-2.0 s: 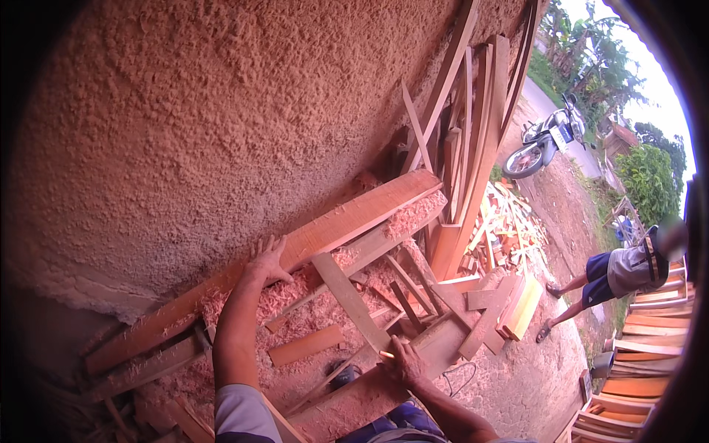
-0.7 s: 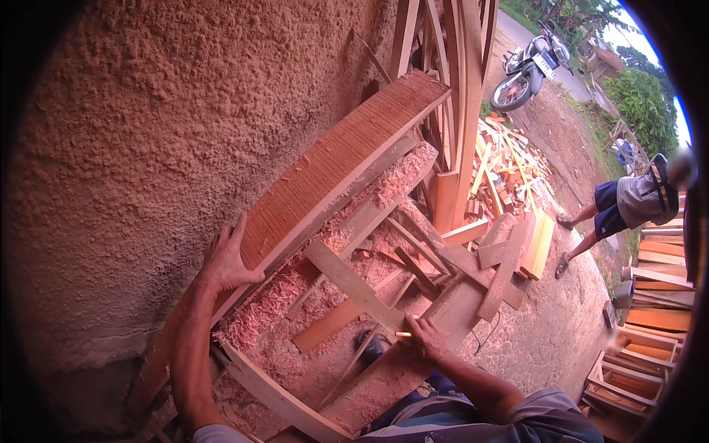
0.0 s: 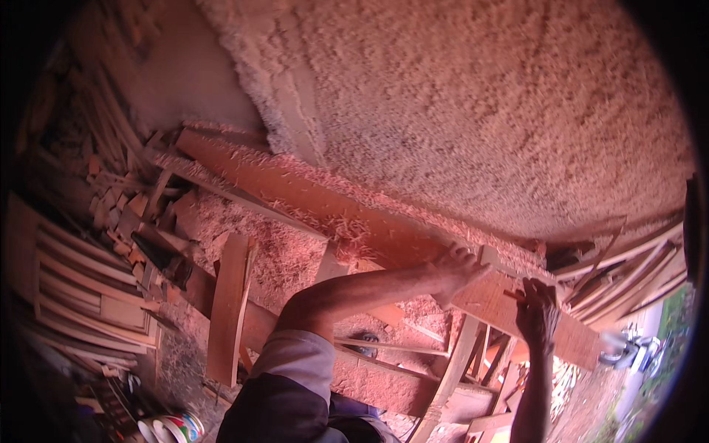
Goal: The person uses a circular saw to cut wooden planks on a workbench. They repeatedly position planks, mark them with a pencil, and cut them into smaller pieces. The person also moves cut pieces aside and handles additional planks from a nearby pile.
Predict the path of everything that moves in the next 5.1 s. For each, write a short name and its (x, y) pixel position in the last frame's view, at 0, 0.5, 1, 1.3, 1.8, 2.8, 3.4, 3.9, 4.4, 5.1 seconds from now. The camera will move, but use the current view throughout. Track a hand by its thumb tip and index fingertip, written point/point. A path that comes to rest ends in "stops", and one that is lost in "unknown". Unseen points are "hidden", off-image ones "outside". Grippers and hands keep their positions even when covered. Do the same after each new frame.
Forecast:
long reddish wooden plank: (399, 244) (380, 232) (341, 239) (326, 269) (441, 396) outside (249, 410) (244, 352) (283, 376) (339, 365)
orange carpenter's pencil: (515, 296) (510, 318) (502, 347) (482, 394) (468, 433) outside outside (402, 418) (366, 397) (367, 380)
left hand: (440, 309)/(488, 263) (452, 312)/(497, 259) (260, 218)/(287, 205) (269, 223)/(290, 222) (321, 261)/(346, 269) (252, 395)/(271, 397) (218, 381)/(231, 372) (196, 318)/(212, 312) (275, 391)/(251, 356) (320, 372)/(334, 361)
right hand: (520, 296)/(527, 280) (503, 296)/(518, 291) (493, 343)/(525, 338) (487, 385)/(502, 378) (474, 436)/(493, 430) outside outside (392, 423)/(409, 418) (359, 402)/(384, 407) (382, 383)/(393, 375)

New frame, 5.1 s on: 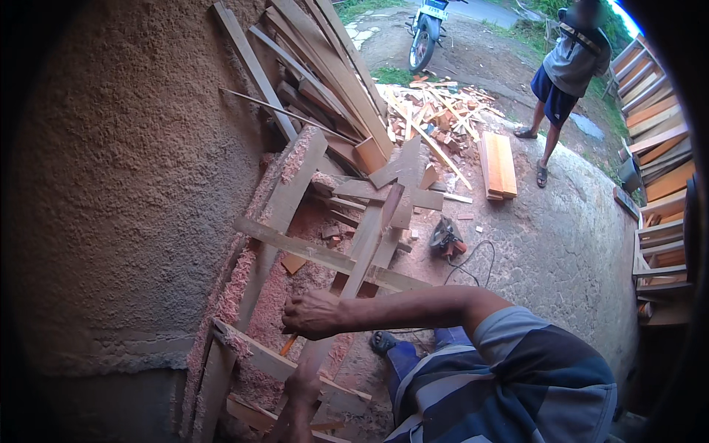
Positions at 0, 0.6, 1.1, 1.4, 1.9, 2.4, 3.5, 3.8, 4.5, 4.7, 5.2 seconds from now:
long reddish wooden plank: (314, 357) (317, 345) (333, 344) (342, 343) (340, 341) (324, 341) (298, 389) (294, 387) (329, 344) stops
orange carpenter's pencil: (289, 343) (419, 203) (410, 212) (430, 221) (420, 213) (401, 207) hidden hidden (408, 212) (426, 211) (408, 225)
left hand: (317, 374)/(309, 361) (316, 372)/(305, 359) (322, 377)/(312, 362) (339, 377)/(328, 362) (326, 379)/(318, 360) (313, 373)/(304, 357) (329, 351)/(316, 343) (333, 339)/(311, 331) (359, 306)/(346, 304) (358, 306)/(343, 304) (355, 306)/(340, 305)
right hand: (292, 332)/(294, 320) (421, 203)/(419, 187) (393, 224)/(397, 219) (415, 234)/(426, 206) (403, 221)/(410, 199) (387, 216)/(396, 207) (390, 195)/(396, 195) (384, 193)/(389, 197) (400, 206)/(403, 215) (421, 198)/(413, 214) (403, 228)/(397, 225)

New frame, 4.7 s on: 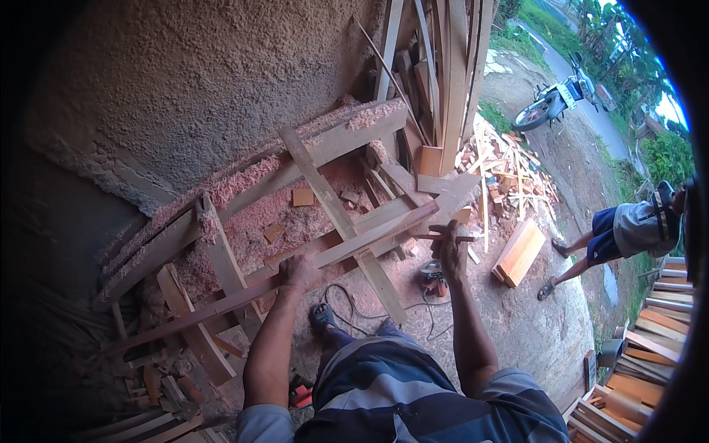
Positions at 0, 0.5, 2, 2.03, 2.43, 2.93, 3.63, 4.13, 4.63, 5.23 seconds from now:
long reddish wooden plank: (282, 278) (284, 279) (276, 286) (274, 284) (279, 252) (275, 256) (270, 256) (264, 256) (276, 247) (291, 238)
orange carpenter's pencil: (443, 237) (422, 237) (386, 270) (385, 267) (410, 223) (452, 230) (384, 266) (379, 258) (433, 228) (450, 205)
wooden square template with crosspieces: (452, 195) (452, 195) (452, 195) (452, 195) (452, 195) (459, 198) (331, 206) stops
left hand: (330, 269)/(319, 258) (328, 267)/(317, 257) (319, 295)/(310, 255) (317, 293)/(308, 252) (303, 268)/(294, 226) (303, 271)/(294, 230) (334, 240)/(310, 207) (330, 244)/(308, 210) (329, 242)/(308, 211) (325, 236)/(303, 207)
right hand: (448, 224)/(431, 231) (415, 236)/(413, 230) (383, 244)/(381, 252) (380, 241)/(378, 249) (399, 217)/(401, 233) (445, 216)/(441, 223) (369, 272)/(365, 266) (364, 262)/(360, 265) (426, 228)/(433, 224) (437, 211)/(443, 193)

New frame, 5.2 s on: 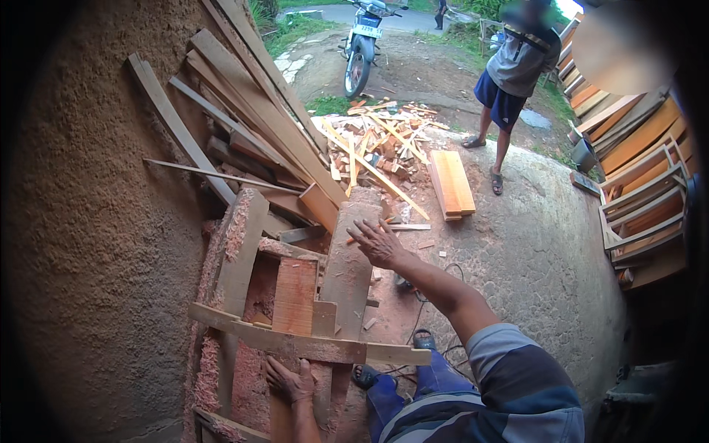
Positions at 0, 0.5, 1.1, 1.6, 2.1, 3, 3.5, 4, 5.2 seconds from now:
long reddish wooden plank: (286, 388) (282, 374) (273, 380) (227, 320) (235, 316) (285, 413) (288, 411) stops
circular saw: (405, 284) (405, 284) (405, 284) (405, 284) (414, 275) (435, 286) (361, 322) (354, 328) (350, 328)
left hand: (306, 360)/(267, 356) (296, 367)/(263, 366) (291, 378)/(254, 374) (282, 374)/(244, 373) (288, 373)/(251, 369) (298, 355)/(265, 356) (299, 351)/(269, 353) (289, 351)/(273, 353) (290, 351)/(271, 351)
right hand: (361, 249)/(351, 230) (424, 302)/(426, 293) (429, 330)/(430, 330) (404, 309)/(404, 307) (411, 299)/(408, 293) (450, 303)/(446, 288) (383, 339)/(368, 318) (383, 346)/(375, 331) (382, 349)/(377, 335)

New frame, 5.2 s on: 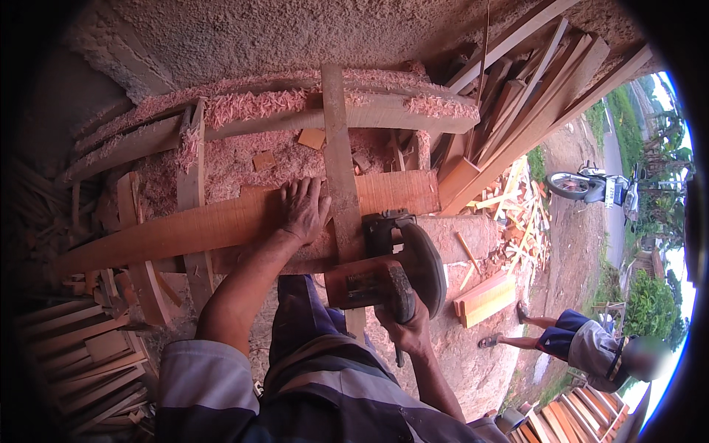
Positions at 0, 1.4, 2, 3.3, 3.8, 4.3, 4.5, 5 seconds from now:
long reddish wooden plank: (244, 219) (246, 220) (242, 222) (231, 222) (237, 208) (282, 156) (285, 143) (306, 133)
circular saw: (390, 271) (386, 230) (383, 215) (503, 259) (452, 338) (440, 315) (427, 304) (402, 299)
left hand: (326, 199)/(317, 176) (326, 201)/(320, 182) (326, 202)/(321, 184) (317, 197)/(311, 177) (289, 184)/(280, 162) (264, 172)/(257, 150) (277, 168)/(269, 145) (301, 166)/(292, 142)
right hand: (378, 312)/(389, 301) (376, 270)/(386, 261) (374, 252)/(383, 239) (498, 302)/(516, 282) (442, 340)/(460, 331) (404, 317)/(414, 304) (395, 305)/(398, 299) (370, 295)/(372, 293)

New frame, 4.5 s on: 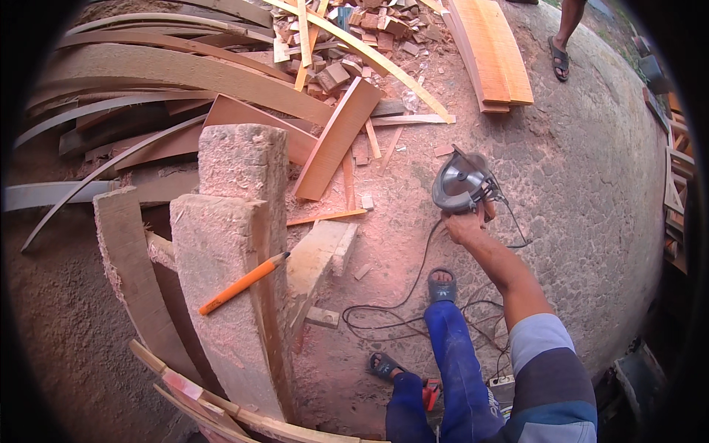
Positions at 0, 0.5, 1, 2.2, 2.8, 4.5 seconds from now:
long reddish wooden plank: (194, 399) (173, 403) (213, 415) outside outside (250, 432)
circular saw: (465, 185) (456, 197) (455, 203) stops
wooden square template with crosspieces: (202, 416) (202, 416) (202, 416) (134, 345) (171, 345) (165, 342)
left hand: (209, 415)/(198, 407) (202, 405)/(190, 397) (214, 426)/(202, 416) (216, 415)/(207, 395) outside (259, 434)/(265, 410)
right hand: (454, 228)/(449, 215) (440, 231)/(440, 225) (430, 259)/(427, 249) (168, 357)/(162, 319) (188, 342)/(186, 322) (151, 325)/(149, 308)

